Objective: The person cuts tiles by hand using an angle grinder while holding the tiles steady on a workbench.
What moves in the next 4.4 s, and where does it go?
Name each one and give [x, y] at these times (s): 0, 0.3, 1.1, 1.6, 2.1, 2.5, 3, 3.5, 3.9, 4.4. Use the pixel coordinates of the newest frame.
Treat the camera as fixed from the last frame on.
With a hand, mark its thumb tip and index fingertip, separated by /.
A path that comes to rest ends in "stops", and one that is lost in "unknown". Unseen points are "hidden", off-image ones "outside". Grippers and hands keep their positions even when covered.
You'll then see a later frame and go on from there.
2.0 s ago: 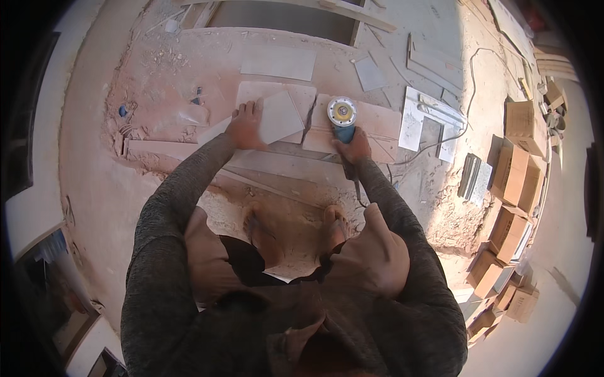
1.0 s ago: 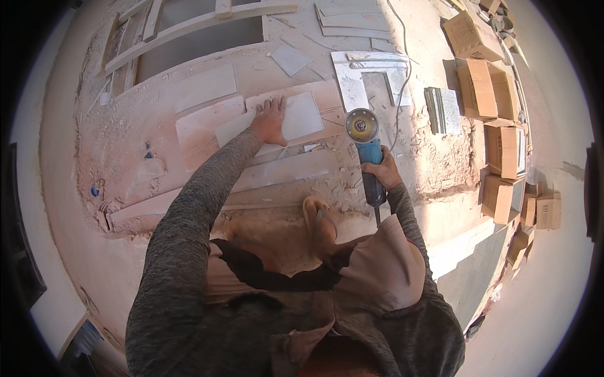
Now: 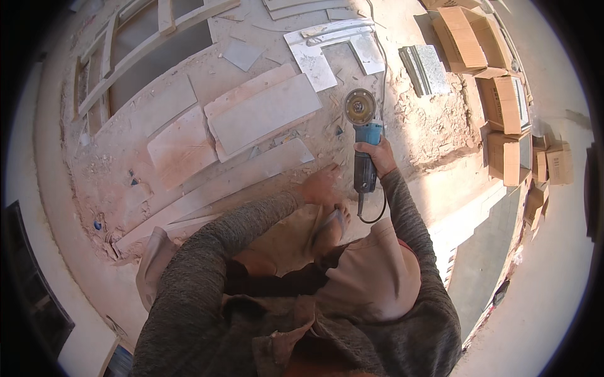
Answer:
blue angle grinder: [366, 139] [356, 127] [356, 125] [354, 128] stops
left hand: [340, 196]/[341, 171] [354, 186]/[341, 168] [300, 123]/[276, 87] unknown
right hand: [357, 146]/[360, 137] [348, 133]/[348, 127] [350, 138]/[358, 124] [348, 141]/[359, 129] stops

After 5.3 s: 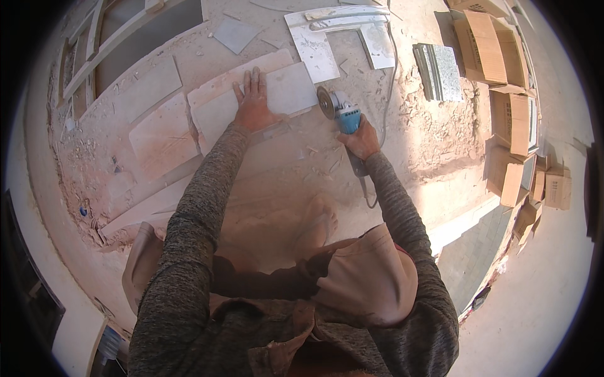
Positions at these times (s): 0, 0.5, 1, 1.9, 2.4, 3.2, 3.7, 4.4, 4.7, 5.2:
blue angle grinder: [348, 122] [348, 120] [348, 118] [346, 115] [345, 112] [344, 109] [343, 106] [342, 103] stops
right hand: [339, 136]/[354, 122] [339, 134]/[353, 119] [338, 132]/[352, 117] [338, 130]/[351, 115] [337, 127]/[350, 112] [337, 124]/[349, 109] [336, 122]/[348, 107] [334, 118]/[347, 102] stops

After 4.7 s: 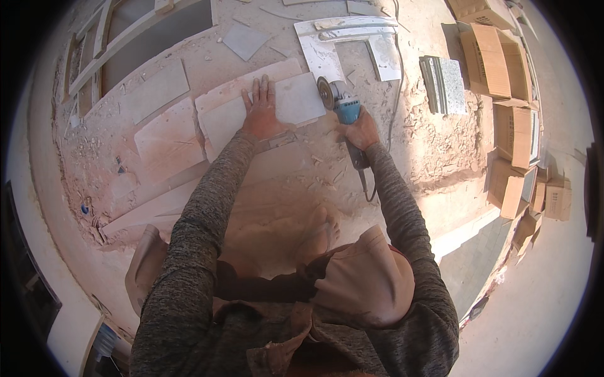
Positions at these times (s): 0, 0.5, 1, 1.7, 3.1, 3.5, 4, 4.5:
blue angle grinder: [348, 113] [347, 110] [346, 109] [346, 105] [345, 104] [344, 103] [342, 100] [362, 111]
right hand: [340, 127]/[353, 112] [339, 125]/[353, 110] [338, 123]/[352, 108] [338, 119]/[352, 104] [336, 119]/[350, 104] [336, 117]/[350, 103] [334, 113]/[347, 101] [352, 122]/[362, 110]

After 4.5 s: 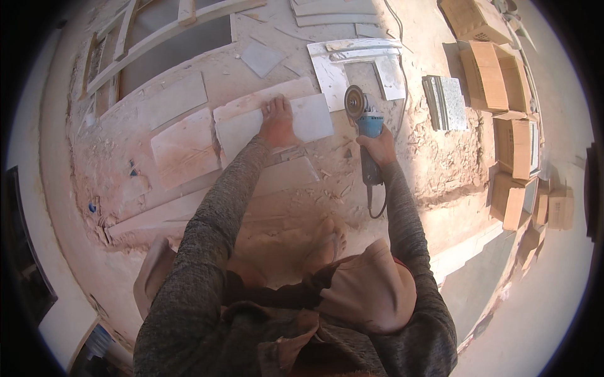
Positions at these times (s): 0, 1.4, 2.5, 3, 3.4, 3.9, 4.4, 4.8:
blue angle grinder: [370, 129] [345, 158] [343, 176] [343, 173] [342, 171] stops
light grey rectangular tile: [275, 127] [234, 134] [250, 121] stops
left hand: [301, 144]/[284, 98] [242, 123]/[230, 126] [214, 84]/[196, 83] [217, 81]/[195, 81] stops
right hand: [361, 138]/[369, 128] [337, 170]/[346, 153] [334, 190]/[346, 167] [335, 187]/[347, 163] stops

